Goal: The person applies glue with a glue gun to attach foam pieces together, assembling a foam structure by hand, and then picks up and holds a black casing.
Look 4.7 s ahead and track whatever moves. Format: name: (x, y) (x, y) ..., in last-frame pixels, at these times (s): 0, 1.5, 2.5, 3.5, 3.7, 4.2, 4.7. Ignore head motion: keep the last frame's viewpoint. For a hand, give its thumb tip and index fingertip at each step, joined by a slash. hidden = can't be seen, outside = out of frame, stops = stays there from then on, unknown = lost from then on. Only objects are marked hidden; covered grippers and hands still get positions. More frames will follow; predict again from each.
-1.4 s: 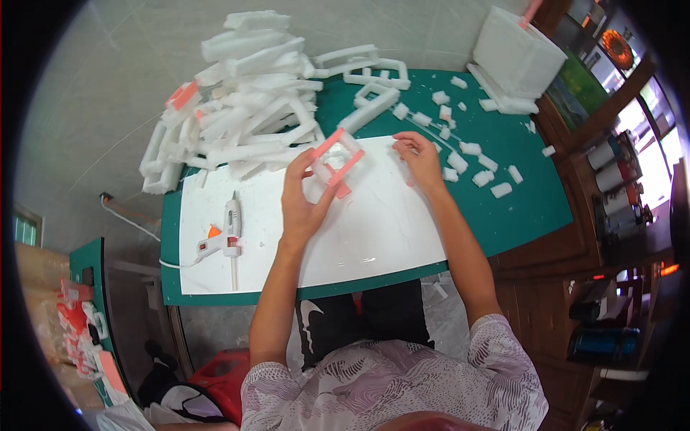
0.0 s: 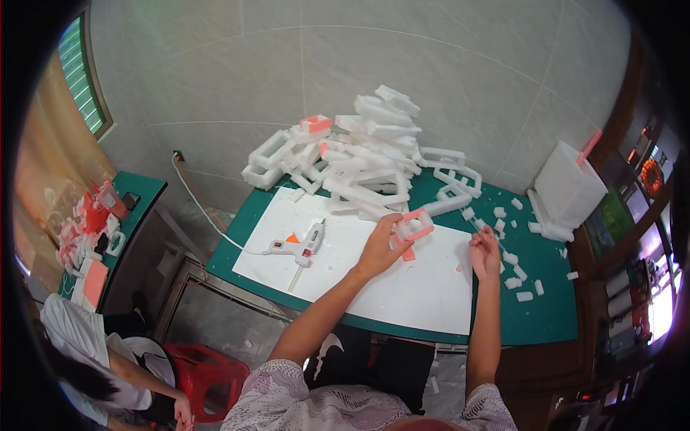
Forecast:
pink and white foam assembly: (412, 226) (365, 243) (277, 206) (259, 210) (266, 218) (266, 211) (298, 216)
left hand: (407, 240)/(400, 215) (360, 259)/(345, 229) (272, 218)/(255, 205) (254, 216)/(251, 206) (256, 221)/(254, 210) (257, 211)/(259, 199) (285, 218)/(289, 203)
right hand: (485, 234)/(483, 226) (469, 250)/(467, 233) (436, 303)/(439, 286) (417, 314)/(439, 283) (418, 318)/(442, 288) (412, 314)/(436, 284) (408, 318)/(434, 298)

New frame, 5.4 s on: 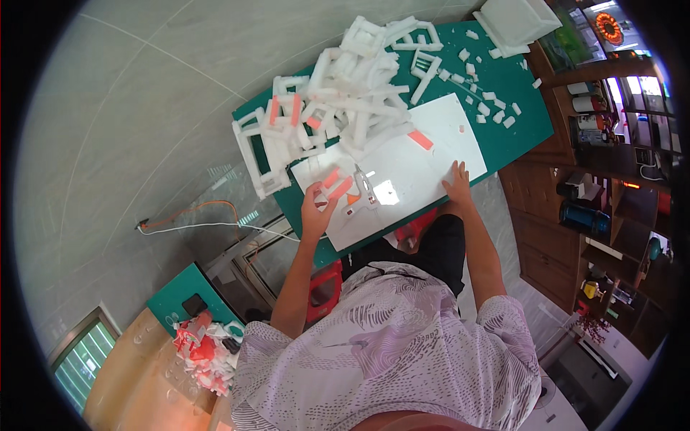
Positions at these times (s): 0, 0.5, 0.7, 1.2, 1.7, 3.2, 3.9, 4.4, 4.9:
pink and white foam assembly: (335, 185) (333, 186) (334, 185) (377, 193) (410, 192) (448, 158) (419, 167) (418, 173) (420, 173)
small white foam block: hidden hidden hidden hidden hidden (452, 157) (473, 133) (445, 146) (424, 131)
left hand: (333, 197)/(319, 182) (329, 199)/(316, 185) (331, 197)/(318, 183) (363, 207)/(358, 191) (395, 200)/(388, 184) (443, 169)/(426, 156) (415, 176)/(396, 166) (412, 183)/(395, 173) (414, 183)/(394, 171)
right hand: (441, 180)/(454, 158) (441, 181)/(453, 158) (444, 180)/(454, 158) (397, 198)/(395, 172) (408, 193)/(406, 177) (449, 164)/(443, 163) (471, 133)/(465, 131) (436, 150)/(433, 144) (422, 144)/(420, 123)

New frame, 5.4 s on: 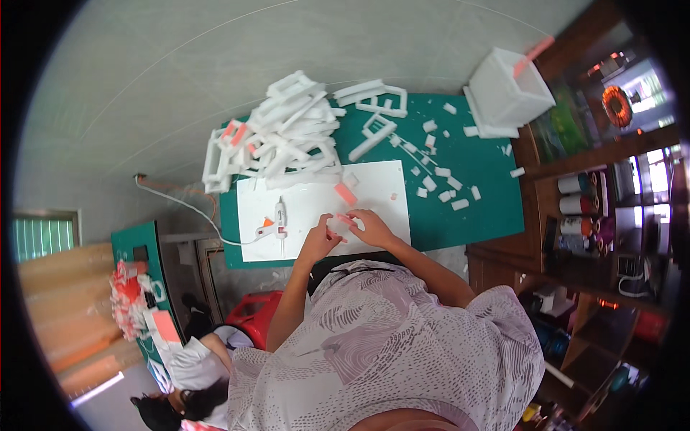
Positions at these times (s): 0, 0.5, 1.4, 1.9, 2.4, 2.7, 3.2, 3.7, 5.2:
pink and white foam assembly: (342, 224) (342, 226) (332, 227) (332, 227) (332, 227) (332, 227) (334, 223) (345, 238) (322, 243)
left hand: (339, 236)/(332, 215) (336, 234)/(328, 216) (315, 263)/(304, 255) (324, 309)/(314, 305) (327, 298)/(316, 292) (327, 291)/(316, 286) (324, 229)/(318, 215) (331, 231)/(333, 216) (323, 240)/(327, 225)
right hand: (353, 223)/(351, 211) (378, 227)/(380, 216) (528, 219)/(536, 214) (542, 202)/(550, 197) (542, 208)/(551, 202) (542, 216)/(551, 209) (477, 224)/(488, 211) (350, 237)/(353, 224) (333, 242)/(338, 230)

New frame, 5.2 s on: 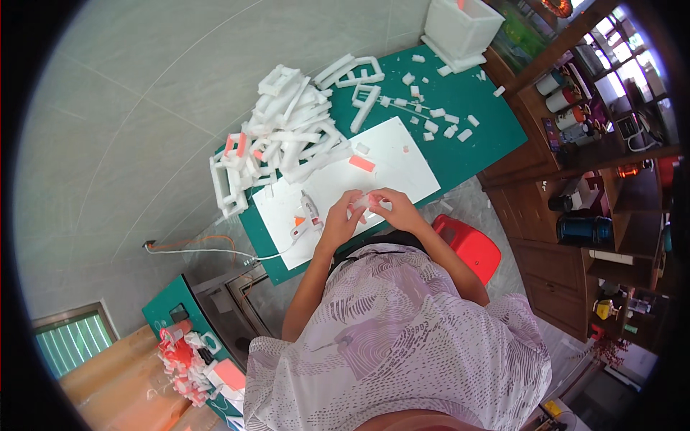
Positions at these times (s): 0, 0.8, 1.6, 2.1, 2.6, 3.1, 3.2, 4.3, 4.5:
pink and white foam assembly: (365, 204) (339, 190) (375, 163) (419, 144) (428, 146) (432, 148) (432, 148) (448, 134) (487, 128)
left hand: (362, 206)/(358, 192) (332, 182)/(329, 172) (363, 165)/(354, 151) (403, 161)/(386, 149) (409, 162)/(395, 151) (417, 162)/(405, 151) (419, 161)/(406, 151) (393, 161)/(379, 163) (366, 180)/(350, 180)
right hand: (371, 205)/(370, 193) (406, 191)/(407, 180) (409, 161)/(411, 146) (440, 152)/(430, 147) (427, 147)/(419, 142) (425, 153)/(419, 142) (426, 152)/(420, 140) (444, 137)/(439, 136) (483, 129)/(480, 129)

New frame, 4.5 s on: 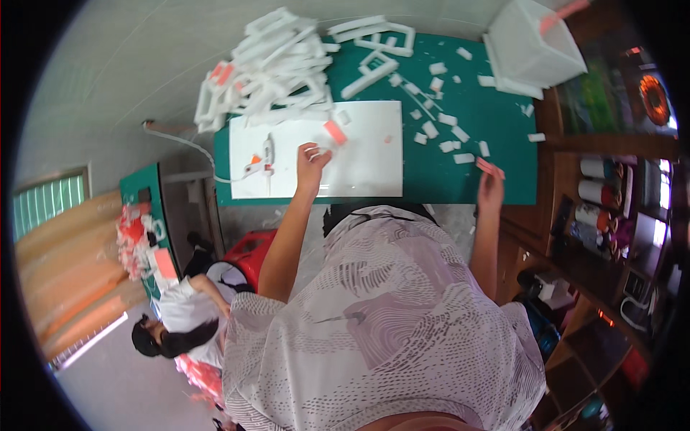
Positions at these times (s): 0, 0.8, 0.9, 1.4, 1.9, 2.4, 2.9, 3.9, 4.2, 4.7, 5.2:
pink and white foam assembly: (491, 168) (442, 173) (442, 172) (409, 162) (398, 161) (392, 165) (387, 160) (384, 157) (396, 163) (387, 120) (387, 120)
flat pink foam strip: (335, 133) (337, 127) (336, 129) (384, 149) (393, 161) (387, 164) (382, 159) (380, 156) (393, 163) (361, 119) (361, 119)
left hand: (328, 152)/(315, 145) (348, 138)/(332, 129) (344, 134)/(327, 128) (379, 164)/(376, 152) (384, 173)/(387, 160) (390, 175)/(385, 161) (380, 166)/(377, 148) (377, 167)/(372, 151) (387, 170)/(384, 153) (353, 146)/(348, 139) (316, 182)/(316, 178)
right hand: (489, 166)/(486, 163) (445, 168)/(446, 162) (444, 167)/(444, 162) (411, 159)/(415, 145) (399, 162)/(403, 141) (390, 168)/(399, 143) (385, 167)/(390, 146) (384, 167)/(390, 144) (393, 167)/(401, 146) (422, 172)/(422, 166) (423, 176)/(423, 171)

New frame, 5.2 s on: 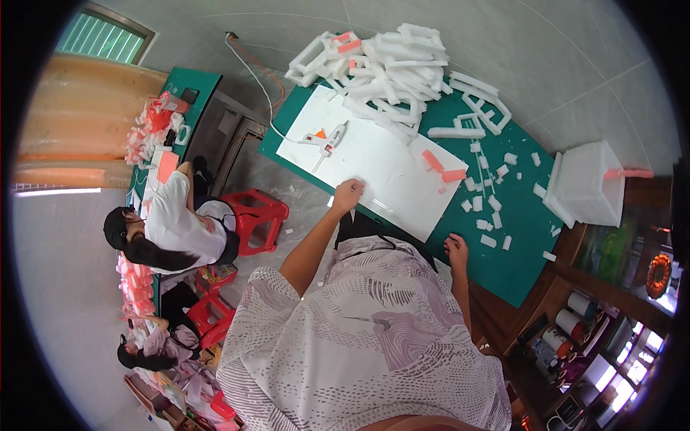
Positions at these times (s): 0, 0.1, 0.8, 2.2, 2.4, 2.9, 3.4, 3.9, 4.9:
black casing: (516, 351) (516, 351) (516, 351) (516, 351) (516, 351) (516, 351) (514, 346) (515, 354) (453, 223)
left hand: (359, 188)/(361, 185) (344, 180)/(346, 175) (315, 149)/(323, 136) (326, 213)/(332, 212) (328, 212)/(335, 211) (339, 213)/(339, 211) (336, 217)/(337, 216) (357, 221)/(355, 217) (437, 233)/(437, 207)
right hand: (447, 237)/(448, 233) (446, 236)/(447, 232) (424, 234)/(434, 225) (366, 235)/(371, 234) (398, 261)/(400, 261) (471, 314)/(471, 315) (505, 336)/(509, 337) (515, 348)/(516, 352) (445, 230)/(441, 212)

